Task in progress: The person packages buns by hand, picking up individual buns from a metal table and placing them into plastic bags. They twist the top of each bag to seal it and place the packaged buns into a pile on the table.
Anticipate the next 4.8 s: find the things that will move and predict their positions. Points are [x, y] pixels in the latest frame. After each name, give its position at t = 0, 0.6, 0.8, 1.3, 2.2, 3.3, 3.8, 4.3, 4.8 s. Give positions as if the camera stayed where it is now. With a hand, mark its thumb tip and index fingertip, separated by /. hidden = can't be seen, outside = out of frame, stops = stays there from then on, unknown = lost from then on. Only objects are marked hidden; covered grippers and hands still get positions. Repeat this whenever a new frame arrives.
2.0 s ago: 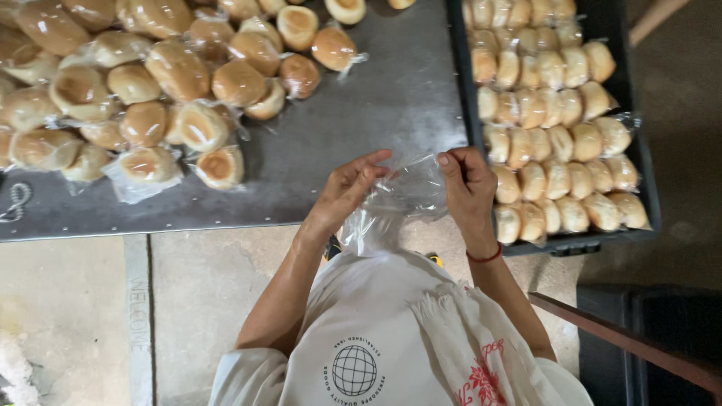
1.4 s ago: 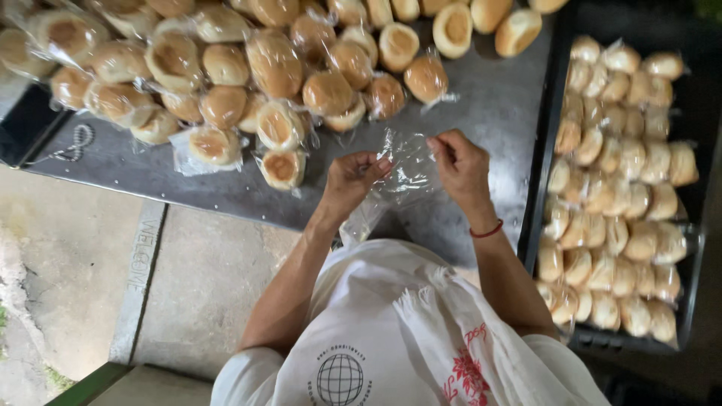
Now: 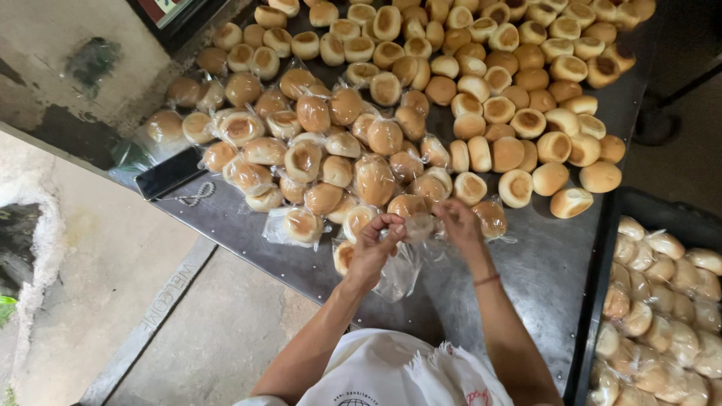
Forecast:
bunch of clear plastic bags: [399, 265] [304, 280] [327, 281] [114, 202] [369, 261] [390, 280] [375, 305] [368, 299] [387, 292]
round golden bun: [470, 187] [440, 201] [415, 237] [496, 240] [442, 250] [436, 281] [431, 300] [431, 284] [431, 270]
left hand: [402, 231]/[402, 224] [361, 254]/[361, 242] [380, 251]/[381, 240] [185, 197]/[181, 181] [419, 258]/[439, 216] [407, 233]/[411, 228] [420, 264]/[425, 268] [424, 253]/[422, 248] [425, 247]/[419, 242]
right hand: [441, 213]/[442, 209] [453, 208]/[452, 195] [432, 245]/[432, 229] [509, 264]/[502, 245] [430, 264]/[464, 236] [452, 250]/[451, 248] [434, 255]/[428, 251] [429, 256]/[430, 247] [457, 258]/[459, 256]

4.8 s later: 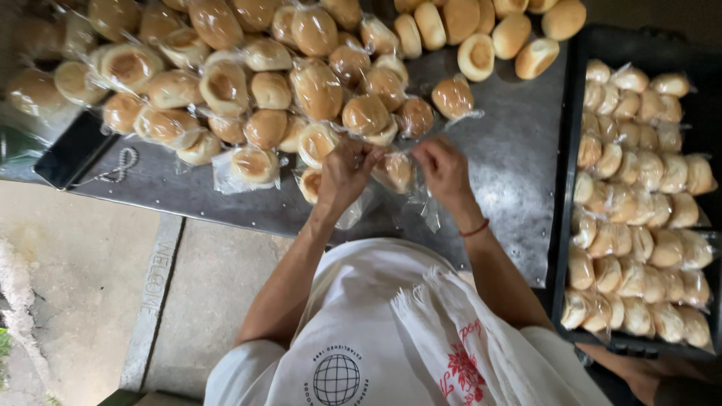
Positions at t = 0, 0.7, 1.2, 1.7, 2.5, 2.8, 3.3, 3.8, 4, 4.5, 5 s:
bunch of clear plastic bags: [354, 210] [341, 207] [361, 206] [364, 208] [335, 181] [355, 191] [316, 215] [301, 214] [330, 210] [328, 234] [298, 202]
round golden bun: [408, 36] [408, 36] [408, 36] [408, 36] [400, 74] [392, 117] [355, 144] [362, 197] [345, 111] [368, 187] [363, 187]
left hand: [380, 150]/[373, 146] [351, 145]/[358, 156] [377, 158]/[381, 156] [353, 159]/[355, 161] [335, 133]/[334, 109] [351, 141]/[350, 119] [334, 163]/[337, 119] [338, 164]/[337, 151] [340, 165]/[338, 158] [355, 166]/[363, 168] [358, 166]/[357, 161]
right hand: [418, 150]/[419, 148] [394, 149]/[391, 144] [386, 155]/[387, 106] [395, 127]/[393, 118] [421, 76]/[411, 59] [382, 137]/[403, 88] [369, 176]/[361, 133] [373, 159]/[372, 159] [388, 158]/[387, 156] [370, 165]/[365, 162] [376, 169]/[368, 161]

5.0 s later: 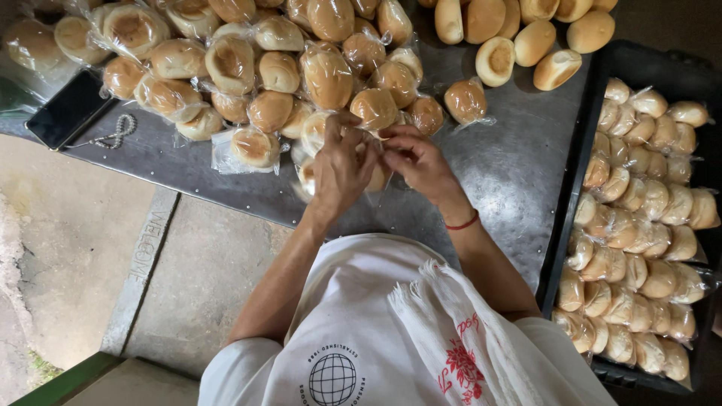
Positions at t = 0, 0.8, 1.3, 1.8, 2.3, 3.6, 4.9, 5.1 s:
bunch of clear plastic bags: [310, 180] [369, 190] [383, 195] [384, 197] [375, 205] [379, 179] [335, 203] [323, 190]
round golden bun: [377, 173] [436, 165] [476, 160] stops
round golden bun: [495, 61] [495, 61] [495, 61] [495, 61] [495, 61] [491, 60] [390, 152] [409, 177]
left hand: [375, 150]/[374, 144] [368, 143]/[357, 104] [386, 142]/[378, 126] [393, 140]/[383, 128] [387, 145]/[385, 131] [366, 129]/[352, 114] [359, 146]/[365, 113] [372, 138]/[372, 122]
right hand: [391, 155]/[385, 147] [437, 132]/[438, 121] [419, 140]/[411, 144] [396, 151]/[387, 153] [438, 123]/[429, 133] [482, 50]/[500, 43] [419, 155]/[419, 145] [425, 148]/[422, 148]

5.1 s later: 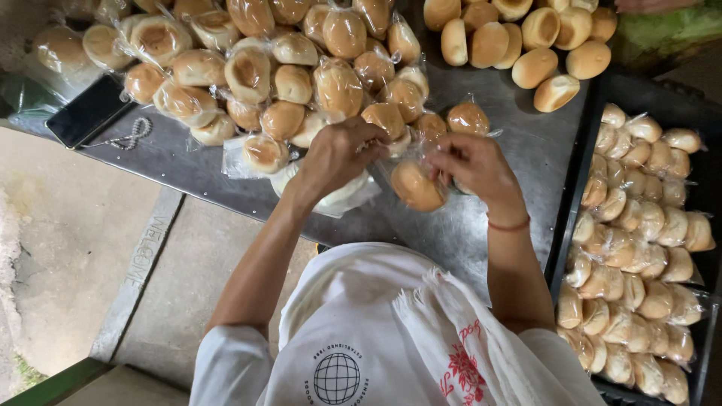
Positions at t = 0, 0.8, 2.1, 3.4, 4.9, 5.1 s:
bunch of clear plastic bags: [336, 194] [365, 228] [386, 224] [387, 222] [396, 214] [410, 215]
round golden bun: [417, 185] [391, 190] [399, 180] [422, 169] hidden [476, 153]
left hand: [384, 148]/[385, 134] [394, 171]/[396, 178] [399, 163]/[398, 158] [402, 162]/[404, 156] [409, 160]/[408, 154] [422, 145]/[423, 132]
right hand: [433, 161]/[430, 160] [399, 163]/[397, 160] [403, 167]/[406, 158] [445, 154]/[449, 155] [479, 163]/[475, 164] [406, 193]/[408, 193]

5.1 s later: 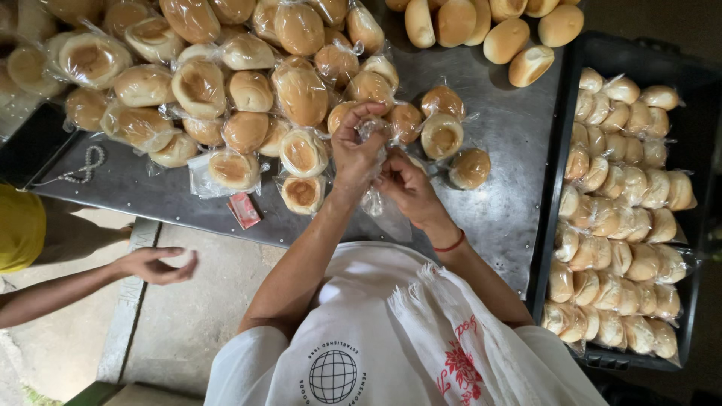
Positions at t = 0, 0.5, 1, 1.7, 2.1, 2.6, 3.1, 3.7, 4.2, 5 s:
bunch of clear plastic bags: [381, 203] [359, 172] [364, 201] [358, 210] [352, 174] [317, 202] [294, 196] [350, 225] [322, 229] [338, 244]
round golden bun: [531, 65] [531, 65] [531, 65] [531, 65] [523, 63] [380, 141] [378, 150] [382, 174] [394, 212] [387, 216]
left hand: [384, 127]/[383, 114] [309, 107]/[309, 98] [388, 135]/[385, 134] [357, 156]/[359, 148] [362, 125]/[347, 92] [358, 163]/[361, 112] [372, 180]/[390, 141] [378, 187]/[408, 159] [367, 202]/[367, 185] [380, 192]/[383, 194]
right hand: [375, 180]/[378, 178] [427, 141]/[425, 140] [421, 141]/[428, 139] [467, 71]/[503, 53] [525, 72]/[542, 57] [376, 167]/[384, 119] [393, 172]/[391, 143] [381, 175]/[380, 157] [406, 173]/[408, 175] [380, 181]/[382, 176]

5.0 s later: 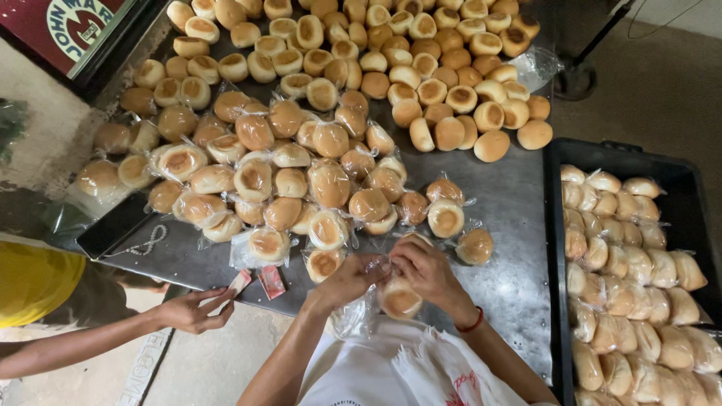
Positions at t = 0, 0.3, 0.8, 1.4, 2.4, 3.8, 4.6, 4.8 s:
bunch of clear plastic bags: [354, 316] [316, 271] [376, 294] [382, 287] [384, 281] [380, 271] [376, 255] [383, 272]
round golden bun: [400, 298] [393, 278] [388, 256] [478, 206] [546, 204] stops
round golden bun: [421, 134] [421, 134] [421, 134] [421, 134] [421, 134] [421, 134] [417, 184] [412, 216]
left hand: [392, 267]/[395, 271] [382, 267]/[390, 251] [387, 255]/[385, 249] [376, 238]/[369, 231] [402, 254]/[397, 236] [379, 246]/[371, 232] [387, 228]/[372, 199] [390, 236]/[386, 200]
right hand: [392, 258]/[393, 254] [403, 254]/[402, 254] [397, 253]/[395, 248] [401, 258]/[402, 241] [400, 240]/[402, 240] [401, 225]/[401, 221] [424, 194]/[431, 172] [408, 235]/[426, 196]

